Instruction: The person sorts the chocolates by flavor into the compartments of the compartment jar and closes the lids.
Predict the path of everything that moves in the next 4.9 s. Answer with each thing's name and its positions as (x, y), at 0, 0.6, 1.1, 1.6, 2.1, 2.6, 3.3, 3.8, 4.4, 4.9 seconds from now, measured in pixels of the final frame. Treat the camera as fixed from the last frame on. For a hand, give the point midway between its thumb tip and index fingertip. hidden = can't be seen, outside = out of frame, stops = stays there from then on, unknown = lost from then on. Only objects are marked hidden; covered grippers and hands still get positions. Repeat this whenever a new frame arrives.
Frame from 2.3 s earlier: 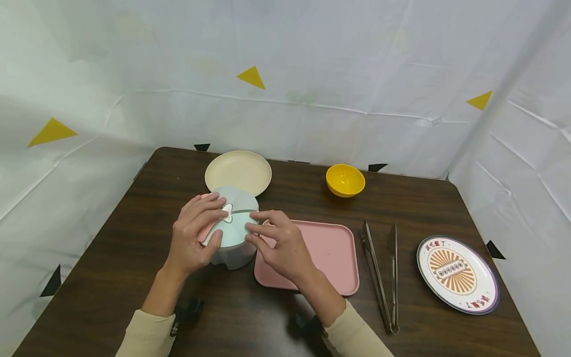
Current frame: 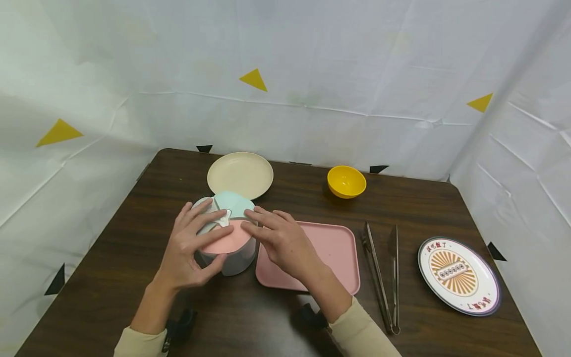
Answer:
metal tongs: (385, 278) (385, 278) (385, 278) (385, 278) (385, 278) (385, 278) (385, 278) (385, 278) (387, 272) (396, 267)
left hand: (234, 238) (233, 235) (227, 225) (220, 216) stops
right hand: (253, 227) (256, 225) (257, 219) (258, 218) (258, 215) (266, 218) (355, 233) (383, 259) (387, 264) (394, 256)

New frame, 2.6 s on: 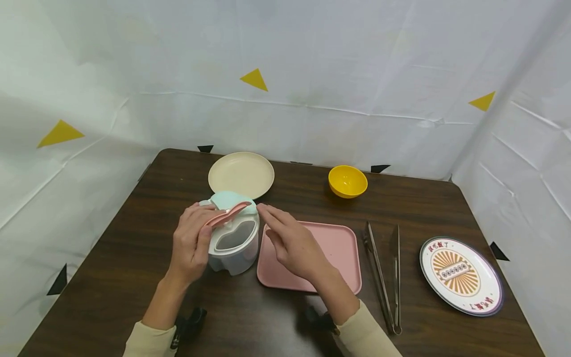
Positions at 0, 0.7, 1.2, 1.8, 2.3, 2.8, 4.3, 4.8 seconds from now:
metal tongs: (387, 278) (387, 278) (387, 278) (388, 272) (398, 267) (372, 261) (351, 277) (353, 264)
white chocolate ball: hidden (312, 270) (312, 270) (312, 270) (312, 270) (312, 270) (313, 270) (315, 249)
right hand: (267, 218) (357, 233) (385, 259) (388, 264) (396, 256) (371, 257) (352, 273) (354, 263)

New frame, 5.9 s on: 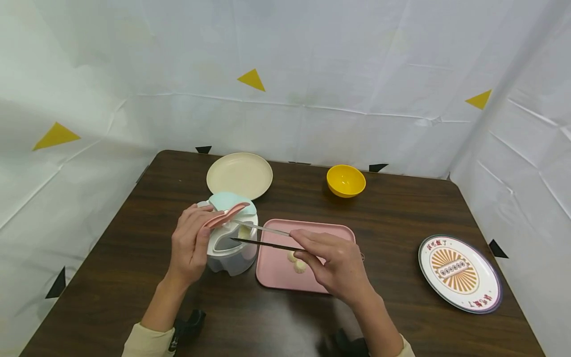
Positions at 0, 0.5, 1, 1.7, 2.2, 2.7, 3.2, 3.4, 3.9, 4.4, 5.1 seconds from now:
metal tongs: (291, 242) (284, 242) (286, 242) (325, 251) (340, 272) (341, 275) (342, 273) (343, 272) (347, 268) (341, 256) (294, 246)
white chocolate ball: (244, 232) (237, 234) (239, 245) (242, 261) stops
white chocolate ball: (300, 266) (300, 266) (300, 266) (300, 266) (300, 266) (300, 264) (301, 262) (302, 262) (306, 251) (297, 237) (243, 233)
right hand: (296, 244) (288, 242) (290, 242) (326, 250) (339, 268) (340, 270) (341, 269) (342, 268) (345, 264) (341, 255) (299, 248)

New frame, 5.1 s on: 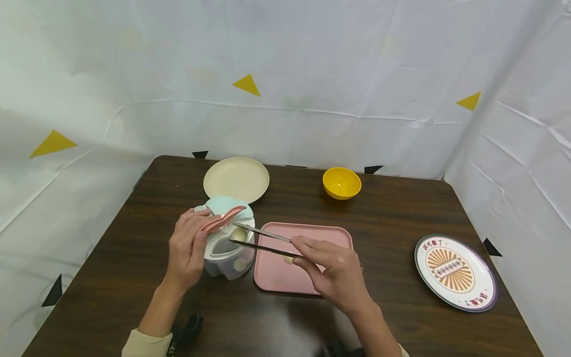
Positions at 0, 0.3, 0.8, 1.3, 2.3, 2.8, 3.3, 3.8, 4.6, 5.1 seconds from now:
metal tongs: (291, 248) (281, 249) (281, 251) (285, 250) (326, 263) (327, 264) (327, 263) (329, 257) (316, 245) (289, 246)
white chocolate ball: (239, 235) (229, 239) (228, 240) hidden hidden hidden hidden hidden hidden hidden
white chocolate ball: (288, 260) (288, 260) (288, 260) (288, 260) (288, 260) (288, 260) (290, 255) (290, 247) (268, 232) (241, 234)
right hand: (295, 249) (286, 251) (284, 251) (289, 250) (324, 258) (324, 261) (325, 260) (328, 253) (318, 245) (294, 247)

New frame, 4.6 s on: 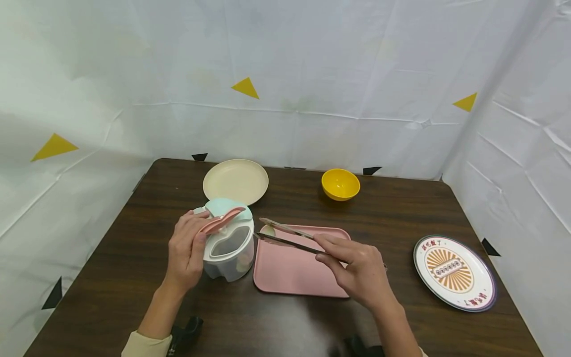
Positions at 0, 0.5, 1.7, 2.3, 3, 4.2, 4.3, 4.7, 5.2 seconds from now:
metal tongs: (315, 246) (287, 246) (279, 247) (300, 248) (353, 258) (383, 273) stops
white chocolate ball: (267, 232) (240, 235) hidden hidden hidden hidden hidden hidden hidden
right hand: (316, 246) (293, 247) (284, 247) (301, 247) (350, 250) (384, 260) stops

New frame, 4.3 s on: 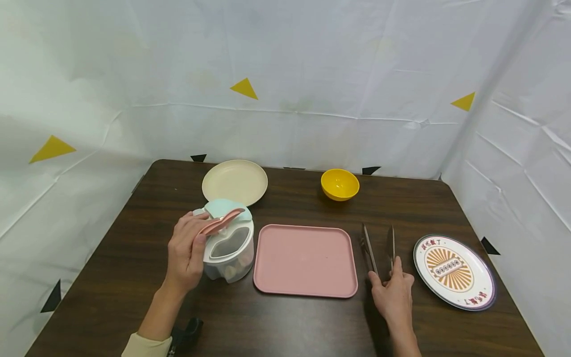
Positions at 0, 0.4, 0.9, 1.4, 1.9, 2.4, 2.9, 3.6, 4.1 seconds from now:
right hand: (384, 260) (385, 260) (384, 260) (381, 245) (313, 231) (266, 228) (245, 226) (245, 232) (244, 235)

